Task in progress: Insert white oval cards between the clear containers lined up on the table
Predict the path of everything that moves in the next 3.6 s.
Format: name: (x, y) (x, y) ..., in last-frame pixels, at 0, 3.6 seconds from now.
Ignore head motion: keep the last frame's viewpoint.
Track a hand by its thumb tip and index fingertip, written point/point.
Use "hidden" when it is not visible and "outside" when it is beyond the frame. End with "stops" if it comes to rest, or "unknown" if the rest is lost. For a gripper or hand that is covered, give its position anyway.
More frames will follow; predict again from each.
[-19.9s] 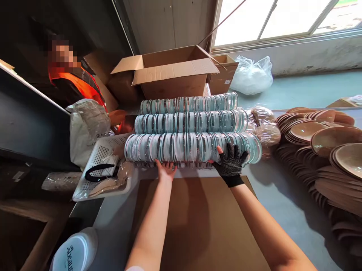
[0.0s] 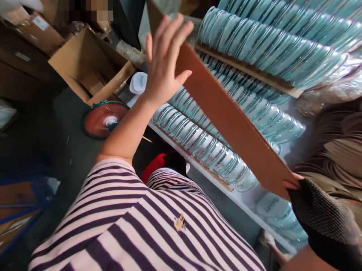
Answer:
left hand: (192, 79)/(190, 40) (212, 124)/(221, 115)

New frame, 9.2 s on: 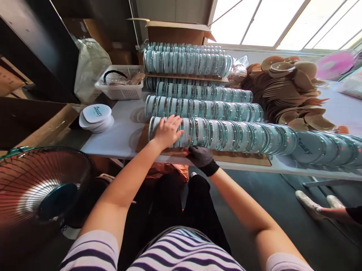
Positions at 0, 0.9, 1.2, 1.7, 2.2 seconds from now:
left hand: (182, 130)/(183, 120) (197, 131)/(198, 121) (197, 132)/(199, 122) (212, 135)/(211, 121) (214, 136)/(211, 122)
right hand: (187, 148)/(188, 147) (198, 118)/(198, 118) (201, 146)/(201, 147) (217, 119)/(217, 121) (208, 122)/(209, 122)

